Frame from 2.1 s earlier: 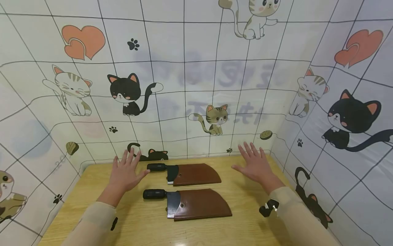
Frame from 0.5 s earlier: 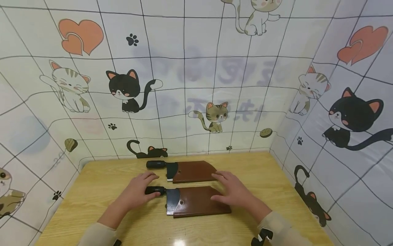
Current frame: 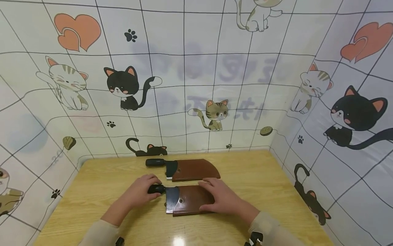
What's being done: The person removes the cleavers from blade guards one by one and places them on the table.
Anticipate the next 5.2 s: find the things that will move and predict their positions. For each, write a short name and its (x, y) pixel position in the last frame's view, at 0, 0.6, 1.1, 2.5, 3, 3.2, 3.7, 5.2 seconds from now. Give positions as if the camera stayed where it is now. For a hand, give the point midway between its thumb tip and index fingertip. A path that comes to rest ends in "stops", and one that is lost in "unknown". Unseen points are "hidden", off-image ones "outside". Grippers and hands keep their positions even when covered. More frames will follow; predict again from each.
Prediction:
steel cleaver with black handle: (172, 196) (172, 196) (172, 196) (173, 191) (172, 191) (168, 189) (168, 189) (165, 192)
brown leather blade guard: (199, 200) (198, 200) (197, 201) (199, 194) (198, 195) (203, 192) (206, 192) (210, 195)
left hand: (163, 191) (164, 190) (167, 191) (166, 184) (164, 184) (160, 182) (160, 182) (155, 186)
right hand: (201, 196) (190, 202) (187, 201) (189, 195) (189, 195) (193, 192) (197, 194) (201, 196)

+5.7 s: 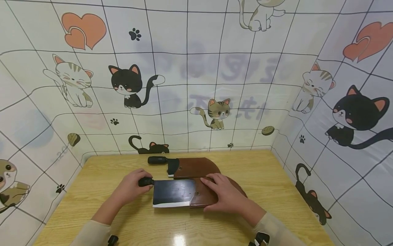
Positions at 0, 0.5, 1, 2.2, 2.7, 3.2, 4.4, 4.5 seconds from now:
steel cleaver with black handle: (163, 191) (162, 191) (161, 192) (155, 191) (152, 193) stops
brown leather blade guard: (214, 194) (217, 194) (219, 194) (225, 193) (229, 195) stops
left hand: (154, 183) (152, 184) (152, 184) (146, 183) (143, 186) (141, 189) stops
right hand: (204, 195) (208, 196) (209, 196) (216, 195) (220, 195) stops

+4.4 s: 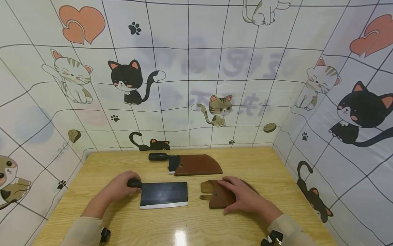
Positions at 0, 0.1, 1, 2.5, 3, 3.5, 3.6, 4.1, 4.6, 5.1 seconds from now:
brown leather blade guard: (198, 165) (198, 165) (198, 165) (197, 165) (197, 165) (197, 164) (198, 164) (203, 161) (205, 160) (207, 160)
left hand: (143, 187) (143, 187) (163, 163) (171, 156) (171, 157) (170, 156) (170, 156) (173, 153) stops
right hand: (223, 196) (222, 195) (209, 171) (184, 166) (183, 166) (183, 166) (184, 165) (186, 162) (188, 162) (190, 162)

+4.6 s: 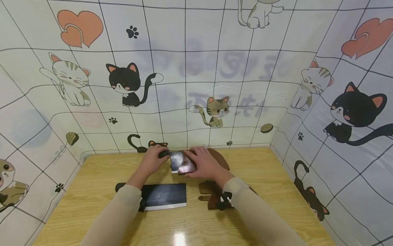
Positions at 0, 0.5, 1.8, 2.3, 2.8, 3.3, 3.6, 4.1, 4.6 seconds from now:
brown leather blade guard: (203, 161) (205, 161) (209, 161) (211, 161) (213, 161) (213, 161) stops
left hand: (172, 154) (172, 154) (173, 153) (170, 152) (168, 154) (168, 154) (167, 154) (165, 155) (162, 155)
right hand: (187, 163) (188, 163) (193, 163) (195, 162) (197, 163) stops

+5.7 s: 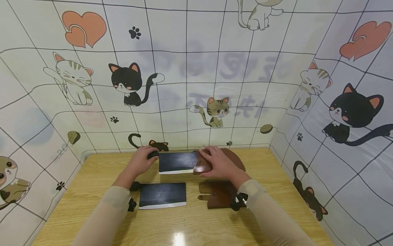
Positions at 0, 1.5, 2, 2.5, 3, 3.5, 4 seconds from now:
steel cleaver with black handle: (167, 161) (156, 162) (154, 163) (154, 165) stops
brown leather blade guard: (218, 161) (225, 160) (226, 160) (227, 163) (226, 163) stops
left hand: (160, 154) (149, 156) (147, 157) (147, 158) stops
right hand: (202, 162) (211, 161) (213, 162) (214, 164) stops

